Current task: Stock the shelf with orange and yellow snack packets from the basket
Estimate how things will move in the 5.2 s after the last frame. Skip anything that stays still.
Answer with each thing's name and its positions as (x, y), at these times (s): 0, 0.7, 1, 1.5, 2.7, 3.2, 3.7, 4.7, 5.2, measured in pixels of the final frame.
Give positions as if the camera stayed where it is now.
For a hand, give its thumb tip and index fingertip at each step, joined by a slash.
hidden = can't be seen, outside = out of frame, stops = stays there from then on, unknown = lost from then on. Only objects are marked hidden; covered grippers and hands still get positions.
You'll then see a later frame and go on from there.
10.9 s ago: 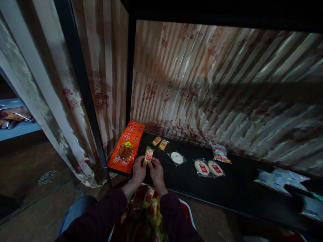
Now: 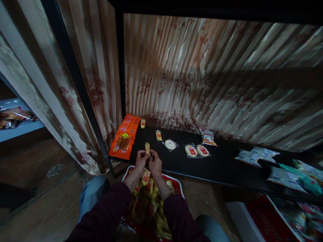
small yellow snack packet with red label: (147, 149) (144, 144) (144, 142) (143, 138) (144, 130) (144, 127) stops
left hand: (149, 155)/(145, 153) (145, 152)/(144, 148) (143, 150)/(144, 146) (142, 148)/(143, 142) (144, 135)/(144, 133) (144, 133)/(144, 131) (144, 132)/(144, 130) (144, 132)/(144, 130) (144, 136)/(142, 134)
right hand: (152, 157)/(149, 150) (146, 148)/(145, 147) (146, 146)/(145, 145) (145, 143)/(144, 141) (144, 135)/(144, 133) (145, 134)/(145, 131) (145, 132)/(144, 130) (145, 132)/(146, 128) (148, 137)/(149, 133)

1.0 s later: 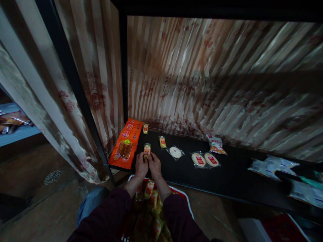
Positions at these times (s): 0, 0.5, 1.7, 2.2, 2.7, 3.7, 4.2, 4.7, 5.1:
small yellow snack packet with red label: (147, 150) (146, 146) (147, 136) (147, 133) stops
left hand: (147, 159)/(147, 155) (145, 156)/(146, 150) (146, 142)/(147, 139) (147, 140)/(147, 137) (147, 138)/(147, 136) (147, 138)/(146, 135) (147, 143)/(145, 140) (150, 158)/(152, 154) (148, 176)/(152, 170)
right hand: (150, 155)/(148, 153) (148, 150)/(147, 148) (147, 142)/(147, 139) (148, 140)/(147, 137) (148, 138)/(147, 136) (148, 138)/(148, 134) (151, 143)/(152, 139) (152, 157)/(149, 152) (152, 172)/(147, 164)

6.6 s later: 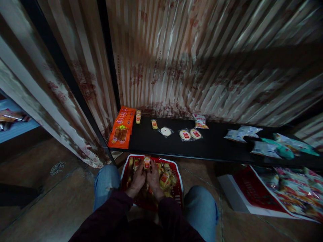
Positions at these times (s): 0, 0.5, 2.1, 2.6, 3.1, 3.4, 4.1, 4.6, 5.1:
right hand: (149, 168)/(148, 160) (153, 167)/(151, 162) (155, 168)/(153, 163) (155, 167)/(153, 163) (151, 168)/(149, 166) (152, 169)/(150, 165) (154, 169)/(151, 166) (153, 167)/(150, 167) (152, 165)/(151, 163)

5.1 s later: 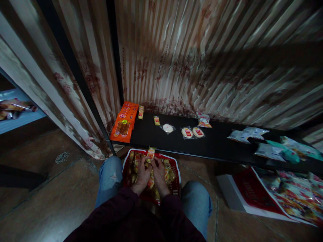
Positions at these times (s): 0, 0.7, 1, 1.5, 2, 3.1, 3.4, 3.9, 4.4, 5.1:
small yellow snack packet with red label: (150, 155) (150, 147) (149, 142) (146, 134) (144, 129) (142, 122) (141, 120) (141, 117) stops
left hand: (151, 166)/(149, 160) (149, 155)/(148, 150) (146, 149)/(147, 144) (143, 141)/(144, 136) (140, 138)/(142, 131) (139, 128)/(140, 124) (140, 126)/(140, 123) (140, 124)/(142, 122) stops
right hand: (152, 159)/(151, 157) (152, 153)/(149, 150) (151, 146)/(150, 144) (148, 139)/(148, 136) (146, 135)/(145, 132) (143, 127)/(143, 124) (143, 125)/(143, 123) (142, 123)/(142, 120) stops

